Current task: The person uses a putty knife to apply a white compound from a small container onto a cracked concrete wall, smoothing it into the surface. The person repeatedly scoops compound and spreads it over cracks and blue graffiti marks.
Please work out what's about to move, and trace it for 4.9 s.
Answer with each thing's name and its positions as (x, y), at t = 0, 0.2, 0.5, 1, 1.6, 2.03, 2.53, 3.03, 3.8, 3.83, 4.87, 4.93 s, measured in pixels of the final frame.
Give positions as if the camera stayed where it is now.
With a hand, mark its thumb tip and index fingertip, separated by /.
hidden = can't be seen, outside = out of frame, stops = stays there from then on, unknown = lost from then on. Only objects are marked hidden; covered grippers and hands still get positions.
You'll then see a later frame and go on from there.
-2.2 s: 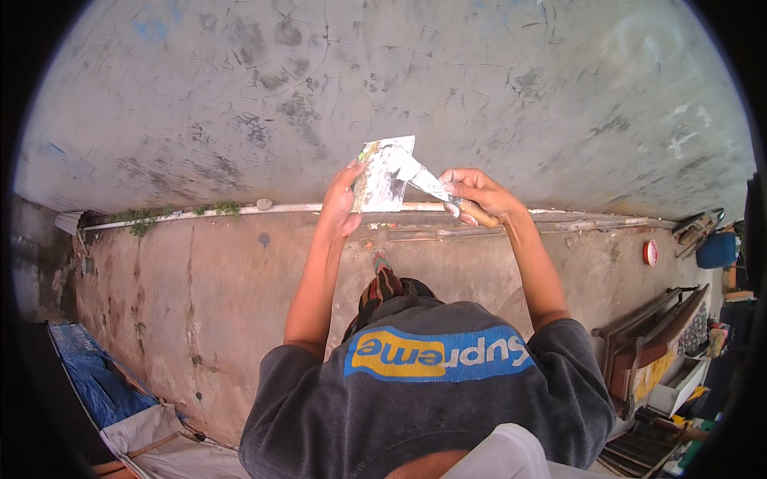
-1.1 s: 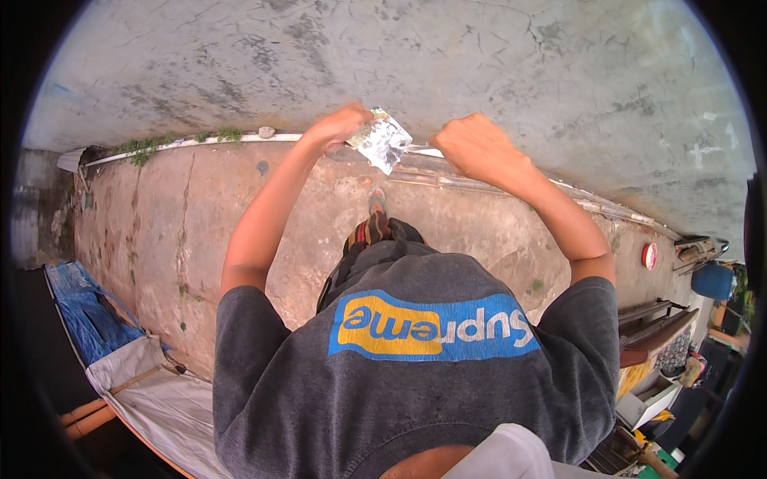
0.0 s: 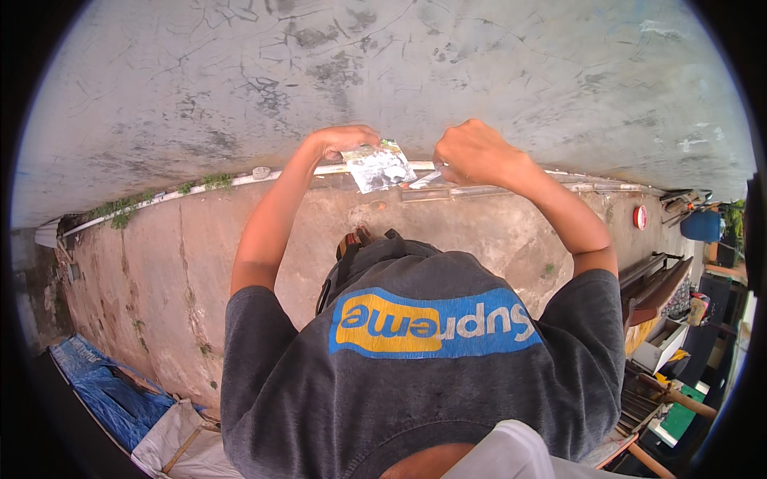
putty knife with wooden handle: (434, 176) (454, 147) outside hidden hidden hidden hidden hidden hidden hidden hidden hidden
square compound-smeared plate: (379, 166) (356, 173) (344, 180) (345, 186) (371, 184) (361, 188) (346, 186) stops
left hand: (378, 148)/(378, 152) (356, 156)/(359, 156) (337, 162)/(343, 162) (334, 169)/(341, 169) (356, 169)/(361, 171) (349, 171)/(353, 171) (340, 169)/(342, 169) (347, 166)/(351, 164) (343, 172)/(347, 172) stops
right hand: (456, 167)/(454, 163) (473, 141)/(460, 136) outside unknown

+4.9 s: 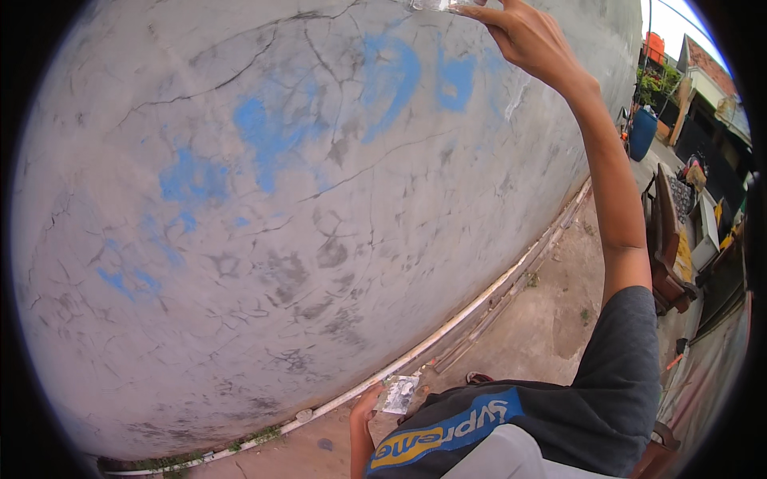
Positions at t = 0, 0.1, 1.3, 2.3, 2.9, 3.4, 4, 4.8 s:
putty knife with wooden handle: (448, 5) (446, 6) (471, 29) (515, 23) (497, 23) (495, 24) outside (482, 112)
square compound-smeared plate: (398, 394) (400, 394) (425, 370) (408, 374) (410, 374) (411, 373) (413, 370) (407, 369)
left hand: (385, 386)/(384, 385) (388, 386)/(389, 385) (412, 366)/(417, 366) (394, 375)/(401, 371) (396, 376)/(402, 372) (396, 372)/(404, 369) (400, 371)/(407, 368) (391, 372)/(399, 368)
right hand: (494, 19)/(464, 8) (493, 17)/(463, 6) (503, 45)/(482, 30) (516, 43)/(514, 27) (505, 39)/(496, 25) (513, 32)/(499, 21) (526, 18)/(513, 8) (506, 132)/(489, 119)

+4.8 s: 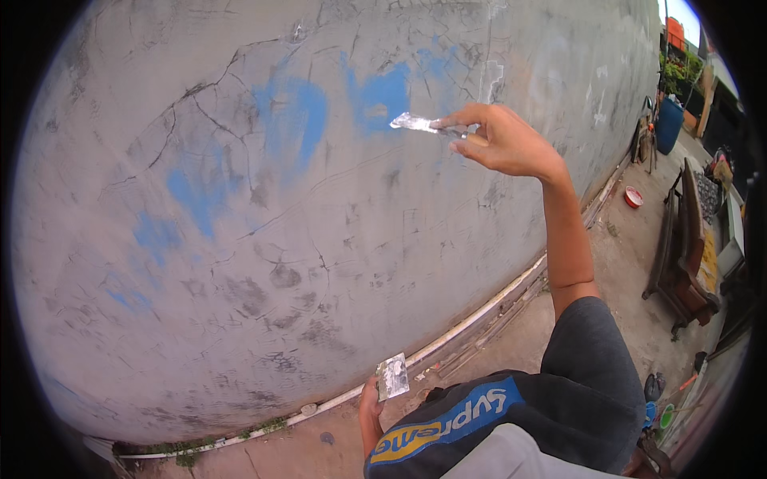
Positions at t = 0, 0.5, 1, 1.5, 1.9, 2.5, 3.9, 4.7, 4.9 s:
putty knife with wooden handle: (431, 126) (421, 370) (440, 144) (402, 79) (419, 69) (422, 54) (413, 92) (429, 304) (413, 381)
square compound-smeared plate: (392, 376) (368, 395) (363, 415) (362, 417) (369, 408) (366, 412) (367, 411) (365, 406) (368, 405)
left hand: (376, 378)/(385, 374) (351, 399)/(360, 393) (347, 418)/(354, 410) (348, 421)/(354, 414) (352, 411)/(359, 403) (350, 415)/(356, 407) (352, 412)/(359, 406) (350, 405)/(357, 398) (351, 405)/(360, 398)
right hand: (459, 147)/(443, 132) (425, 366)/(415, 366) (440, 176)/(436, 150) (411, 114)/(401, 82) (439, 94)/(420, 68) (441, 79)/(427, 59) (432, 111)/(418, 91) (435, 305)/(417, 296) (420, 380)/(408, 374)

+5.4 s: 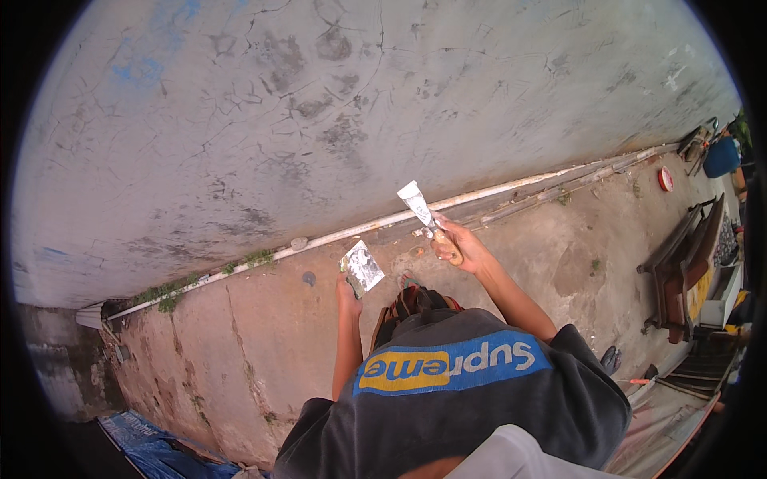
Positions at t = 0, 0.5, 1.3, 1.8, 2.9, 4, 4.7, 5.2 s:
putty knife with wooden handle: (429, 223) (476, 282) (409, 206) (411, 210) (365, 113) (400, 144) (374, 123) (362, 110)
square compound-smeared plate: (361, 268) (393, 289) (257, 237) (193, 238) (221, 249) (224, 250) (241, 247) (239, 247)
left hand: (345, 269)/(354, 262) (374, 291)/(383, 284) (239, 231)/(246, 223) (175, 235)/(181, 229) (207, 244)/(215, 238) (211, 244)/(217, 238) (227, 240)/(231, 237) (225, 239)/(231, 235)
right hand: (440, 220)/(424, 214) (484, 277)/(476, 282) (415, 208)/(409, 196) (415, 209)/(408, 203) (348, 126)/(363, 114) (401, 141)/(403, 135) (375, 131)/(380, 124) (346, 122)/(364, 110)

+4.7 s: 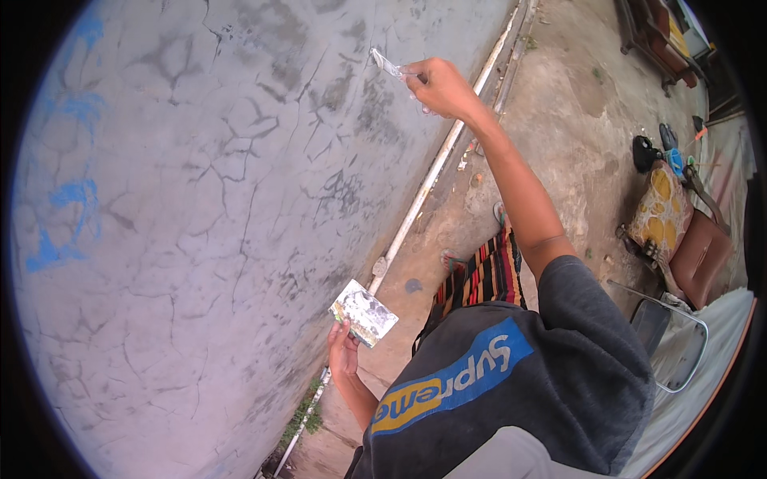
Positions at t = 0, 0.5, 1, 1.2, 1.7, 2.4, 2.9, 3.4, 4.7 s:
putty knife with wooden handle: (400, 73) (376, 72) (403, 62) (377, 66) (390, 71) (450, 273) (491, 216) (515, 215) hidden
square compound-smeared plate: (363, 314) (362, 314) (361, 311) (361, 313) (360, 315) (377, 297) (416, 306) (429, 317) (329, 308)
left hand: (344, 321)/(344, 315) (342, 322)/(342, 314) (344, 319)/(345, 309) (343, 320)/(344, 314) (343, 322)/(343, 316) (360, 306)/(363, 297) (403, 323)/(403, 312) (419, 339)/(418, 329) (321, 329)/(321, 316)
right hand: (412, 77)/(404, 72) (371, 95)/(376, 71) (408, 82)/(401, 65) (389, 86)/(381, 70) (400, 88)/(389, 75) (459, 270)/(444, 269) (500, 213)/(493, 216) (521, 208)/(511, 216) unknown

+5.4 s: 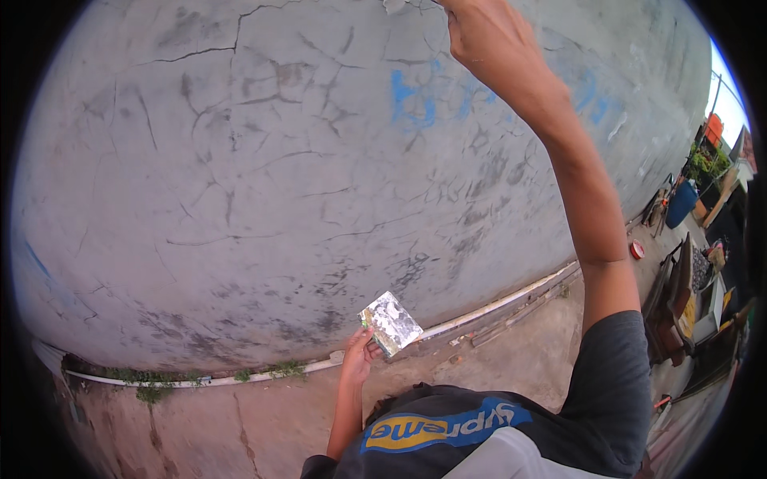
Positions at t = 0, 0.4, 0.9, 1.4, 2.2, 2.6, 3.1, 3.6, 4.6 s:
putty knife with wooden handle: (423, 24) (403, 27) (412, 21) (455, 4) outside outside outside outside outside
right hand: (471, 19)/(453, 3) (424, 62)/(408, 38) (427, 48)/(418, 29) (473, 36)/(454, 7) outside outside outside outside outside

